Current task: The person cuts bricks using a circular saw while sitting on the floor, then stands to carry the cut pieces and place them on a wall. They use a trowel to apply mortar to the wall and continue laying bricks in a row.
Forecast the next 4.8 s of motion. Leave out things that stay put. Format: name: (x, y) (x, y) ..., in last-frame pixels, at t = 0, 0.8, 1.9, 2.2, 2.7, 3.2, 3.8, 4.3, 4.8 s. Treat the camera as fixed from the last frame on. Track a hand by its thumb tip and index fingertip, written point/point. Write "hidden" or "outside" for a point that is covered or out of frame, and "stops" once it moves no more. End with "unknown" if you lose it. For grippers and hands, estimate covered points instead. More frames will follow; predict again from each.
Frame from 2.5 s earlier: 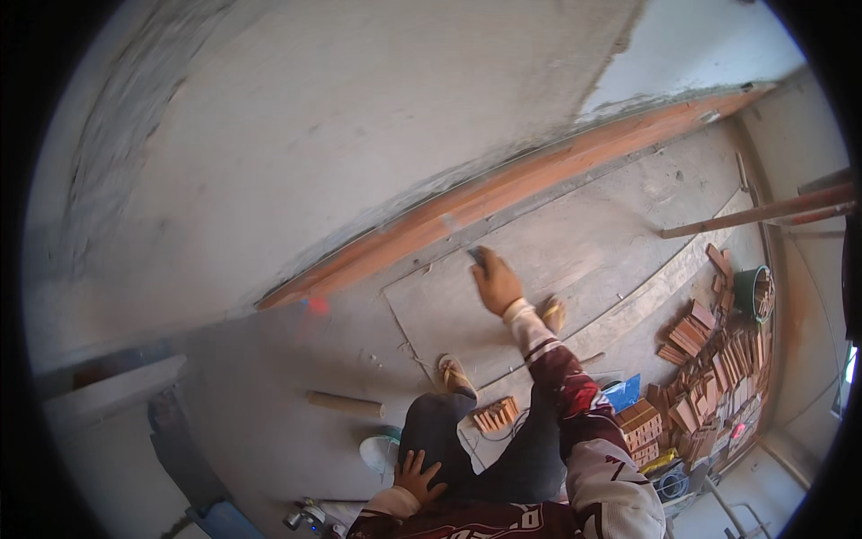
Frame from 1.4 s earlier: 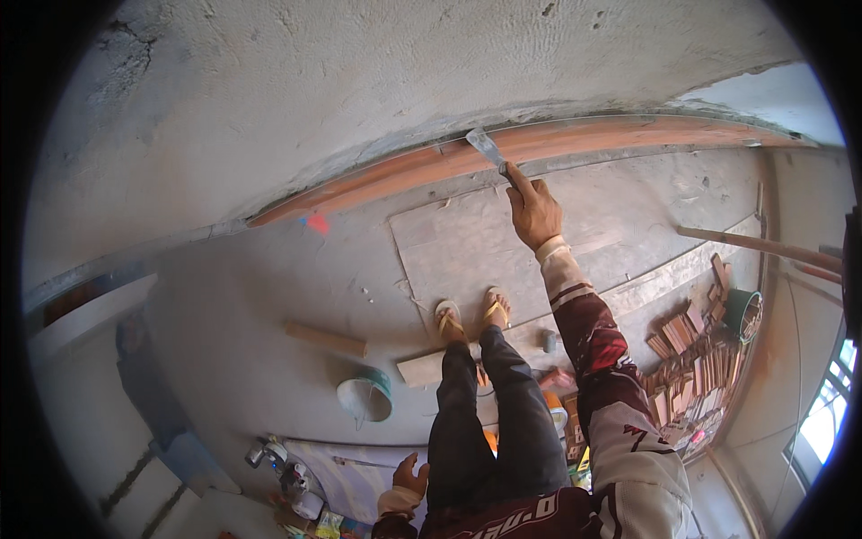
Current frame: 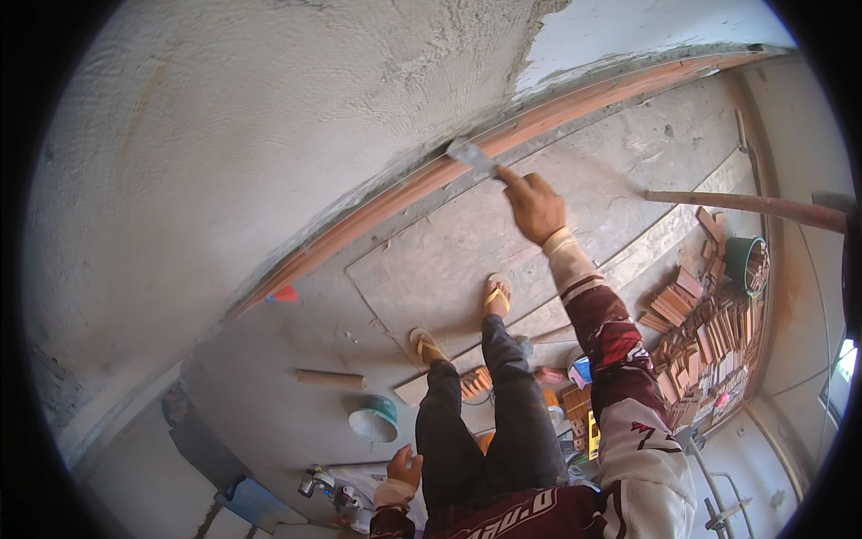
metal putty knife with green handle: (488, 167) (518, 153) (637, 107) (610, 113) (578, 129) (570, 135) (449, 198) (391, 231) (289, 300)
left hand: (420, 456)/(410, 446) (426, 451)/(415, 440) (424, 449)/(414, 438) (424, 449)/(414, 437) (426, 445)/(416, 433) (427, 449)/(417, 437) (415, 450)/(408, 439) (360, 450)/(355, 442) (375, 458)/(372, 450)
right hand: (511, 194)/(503, 170) (545, 176)/(540, 154) (634, 133)/(647, 113) (618, 142)/(623, 116) (579, 161)/(585, 133) (557, 169)/(575, 140) (456, 230)/(468, 196) (386, 257)/(402, 231) (301, 324)/(298, 301)

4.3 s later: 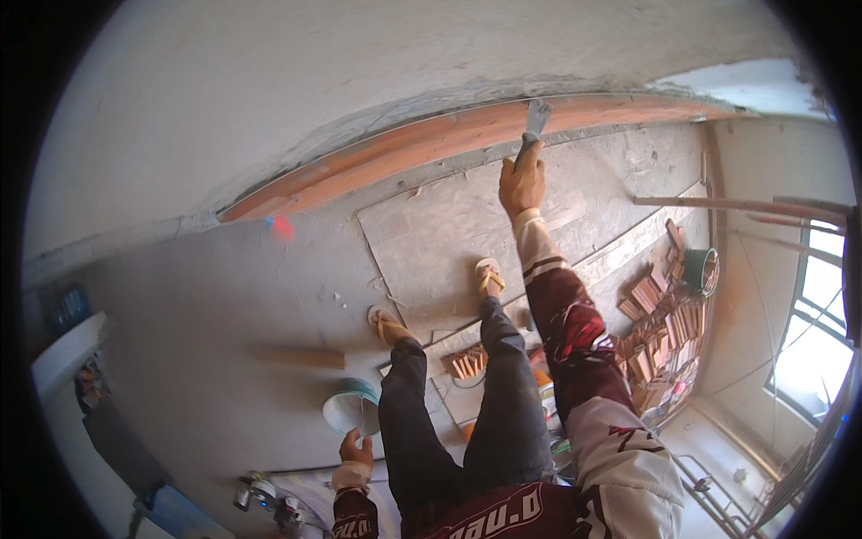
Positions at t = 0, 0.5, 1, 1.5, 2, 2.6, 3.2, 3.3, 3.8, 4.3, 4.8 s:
metal putty knife with green handle: (531, 136) (360, 188) (432, 166) (275, 230) (269, 236) (244, 248) (265, 242) (260, 243) (270, 228) (304, 218) (339, 199)
left hand: (369, 438)/(358, 429) (390, 448)/(379, 439) (375, 455)/(366, 448) stops
right hand: (511, 162)/(543, 139) (360, 229)/(381, 188) (414, 202)/(445, 172) (286, 268)/(294, 226) (277, 274)/(284, 234) (250, 282)/(261, 242) (277, 268)/(281, 243) (276, 265)/(276, 240) (282, 251)/(284, 226) (321, 241)/(328, 217) (344, 232)/(354, 209)

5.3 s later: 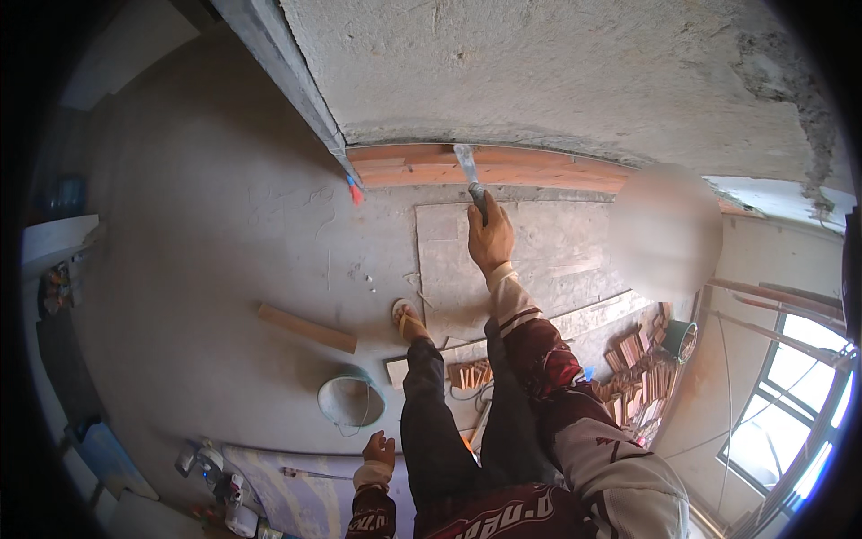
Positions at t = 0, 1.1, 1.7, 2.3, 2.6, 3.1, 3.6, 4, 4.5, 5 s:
metal putty knife with green handle: (473, 182) (574, 186) (573, 190) (456, 198) (484, 187) (433, 185) (436, 183) (405, 187) (370, 188) (477, 215)
left hand: (391, 440)/(381, 432) (388, 439)/(378, 431) (386, 436)/(377, 430) (390, 434)/(380, 426) (392, 436)/(382, 429) (390, 433)/(380, 426) (392, 434)/(382, 427) (390, 433)/(380, 426) (383, 436)/(373, 428) (374, 428)/(365, 421)
right hand: (478, 207)/(488, 192) (567, 205)/(571, 192) (575, 212)/(581, 199) (470, 225)/(484, 198) (467, 217)/(493, 195) (417, 219)/(448, 194) (417, 218)/(447, 190) (396, 223)/(418, 194) (370, 225)/(390, 196) (479, 246)/(487, 232)

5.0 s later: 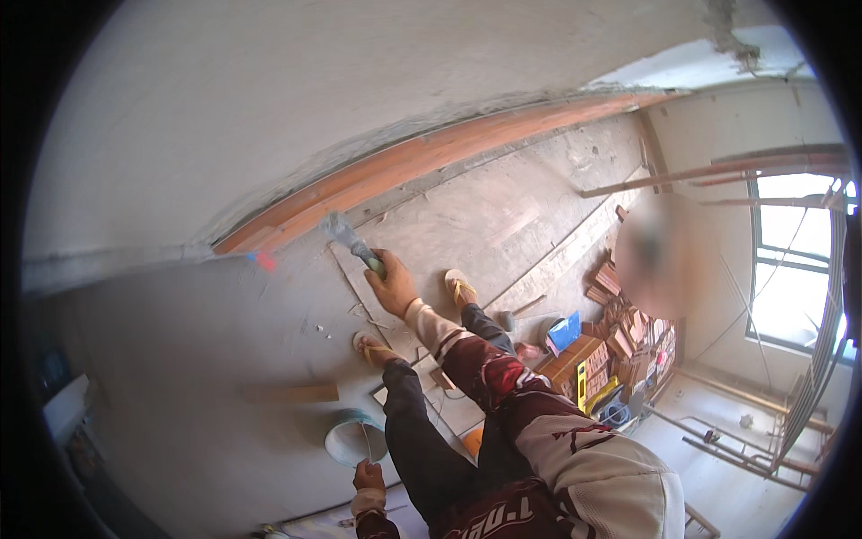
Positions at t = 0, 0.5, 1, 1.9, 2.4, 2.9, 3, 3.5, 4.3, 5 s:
metal putty knife with green handle: (356, 244) (528, 175) (572, 122) (605, 114) (609, 110) (628, 110) (625, 109) (630, 108) (649, 111) (651, 105)
left hand: (375, 464)/(367, 459) (412, 419)/(395, 425) (494, 337)/(481, 335) (488, 258)/(472, 256) (486, 243)/(470, 240) (521, 252)/(505, 250) (532, 260)/(517, 258) (576, 269)/(562, 266) (571, 270)/(557, 271) (572, 271)/(557, 273)
right hand: (370, 273)/(374, 254) (532, 193)/(540, 183) (579, 142)/(579, 130) (614, 129)/(612, 122) (616, 125)/(613, 119) (629, 123)/(628, 116) (631, 123)/(630, 116) (636, 121)/(635, 113) (647, 120)/(650, 116) (652, 116)/(653, 108)

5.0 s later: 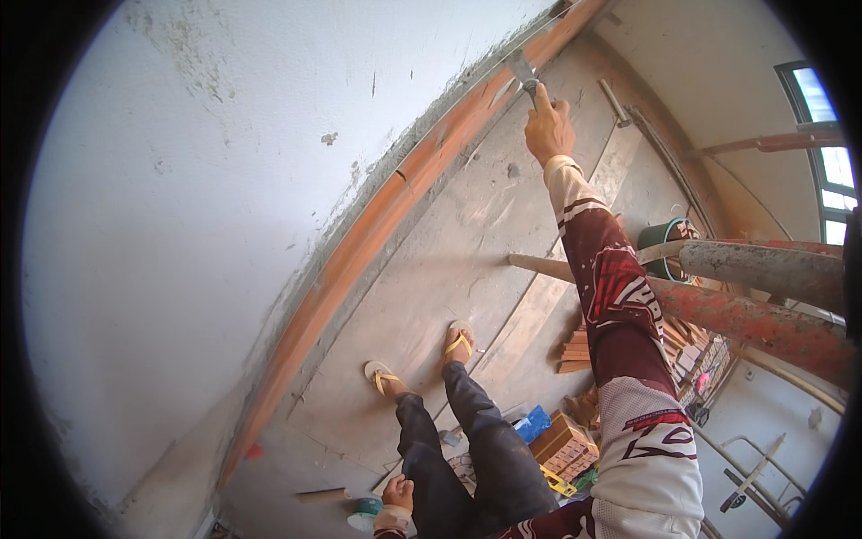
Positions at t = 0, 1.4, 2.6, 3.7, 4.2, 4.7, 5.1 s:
metal putty knife with green handle: (529, 82) (510, 103) (482, 134) (417, 202) (395, 235) (366, 278) (375, 274)
left hand: (410, 480)/(402, 475) (405, 477)/(397, 472) (415, 478)/(407, 472) (417, 480)/(410, 474) (406, 493)/(400, 488) (409, 501)/(403, 496) (407, 504)/(402, 500)
right hand: (542, 108)/(540, 85) (519, 130)/(525, 104) (488, 174)/(489, 141) (432, 237)/(432, 204) (416, 265)/(411, 234) (387, 307)/(379, 278) (385, 305)/(387, 275)

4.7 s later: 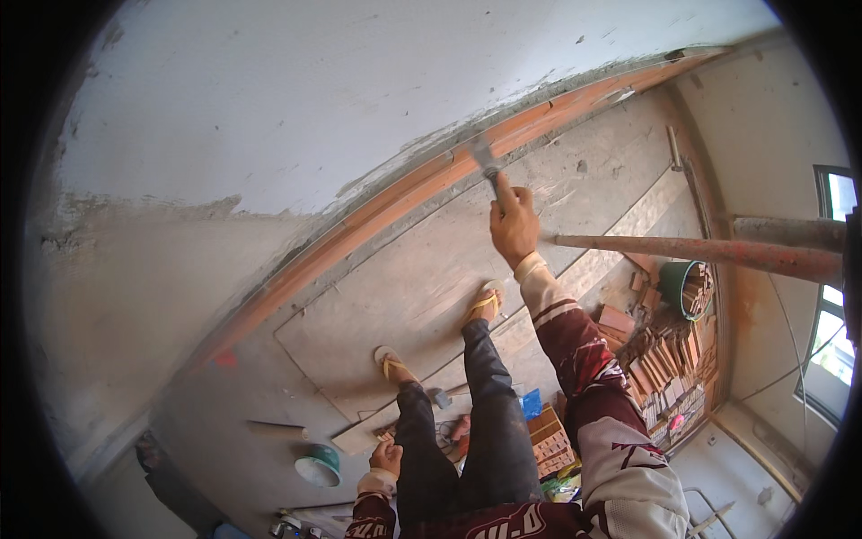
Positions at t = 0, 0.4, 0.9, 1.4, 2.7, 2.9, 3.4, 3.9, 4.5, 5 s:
metal putty knife with green handle: (490, 171) (500, 170) (472, 200) (539, 238) (534, 170) (529, 166) (544, 169) (552, 158) (529, 247) (546, 387)
left hand: (400, 446)/(392, 440) (396, 449)/(390, 444) (391, 442)/(385, 436) (422, 262)/(416, 242) (440, 162)/(431, 150) (442, 162)/(432, 152) (442, 162)/(432, 152) (444, 162)/(433, 152) (442, 191)/(432, 167) (365, 374)/(354, 378)
right hand: (496, 205)/(502, 176) (496, 202)/(511, 176) (470, 232)/(491, 209) (518, 229)/(528, 226) (526, 152)/(524, 151) (522, 149)/(518, 149) (536, 147)/(534, 147) (546, 138)/(544, 143) (515, 234)/(517, 235) (536, 402)/(547, 396)

